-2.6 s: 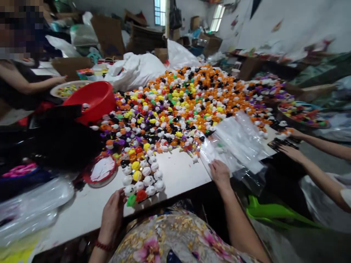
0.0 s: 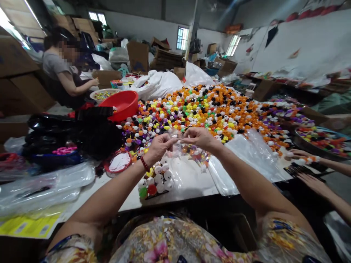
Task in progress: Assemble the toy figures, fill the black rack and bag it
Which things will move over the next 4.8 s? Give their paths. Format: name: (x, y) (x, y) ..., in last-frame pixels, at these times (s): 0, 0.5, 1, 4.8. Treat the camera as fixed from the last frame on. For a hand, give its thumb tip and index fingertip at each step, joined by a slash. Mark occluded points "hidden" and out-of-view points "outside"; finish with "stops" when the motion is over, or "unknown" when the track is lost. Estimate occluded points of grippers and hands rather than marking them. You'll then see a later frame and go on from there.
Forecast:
clear plastic bag: (184, 161) (174, 163) (182, 140) (147, 142)
left hand: (179, 138)/(170, 145) (162, 136)/(168, 132) (173, 111)/(169, 117) (141, 171)/(139, 169)
right hand: (179, 140)/(186, 140) (182, 161)/(189, 159) (198, 133)/(199, 132) (162, 165)/(159, 164)

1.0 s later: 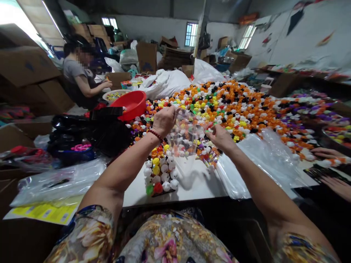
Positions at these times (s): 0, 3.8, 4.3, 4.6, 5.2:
black rack of toy figures: (161, 172) (162, 175) (166, 174) (166, 171) (166, 182)
clear plastic bag: (189, 140) (154, 142) (163, 145) stops
left hand: (179, 111)/(175, 117) (149, 170)/(146, 168) (152, 161)/(150, 164) (153, 160)/(149, 163) (152, 172)/(153, 172)
right hand: (205, 133)/(207, 132) (169, 165)/(165, 163) (173, 164)/(171, 161) unknown

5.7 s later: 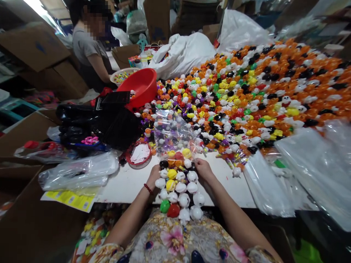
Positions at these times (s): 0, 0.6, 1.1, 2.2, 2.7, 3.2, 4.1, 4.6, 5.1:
clear plastic bag: (175, 139) (178, 139) (179, 143) (186, 180) (183, 181) (183, 181) (183, 178) (182, 178) (180, 182)
small white paper label: hidden hidden hidden hidden hidden hidden (198, 231) (186, 195) (176, 183)
right hand: (190, 160)/(191, 166) (202, 167)/(199, 162) (202, 174)/(200, 179) (215, 213)/(217, 226) (209, 219)/(214, 233) (208, 222)/(211, 234) (202, 201)/(198, 205) (197, 202)/(196, 209) (192, 207)/(195, 216)

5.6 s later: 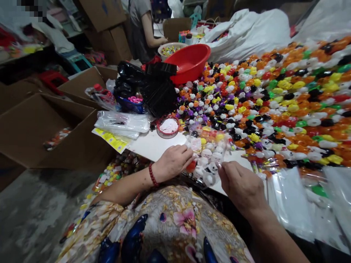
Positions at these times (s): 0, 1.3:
black rack of toy figures: (207, 156) (89, 168)
clear plastic bag: (207, 153) (94, 175)
left hand: (194, 157)/(189, 158) (76, 125)/(82, 130)
right hand: (219, 165)/(221, 175) (58, 129)/(60, 128)

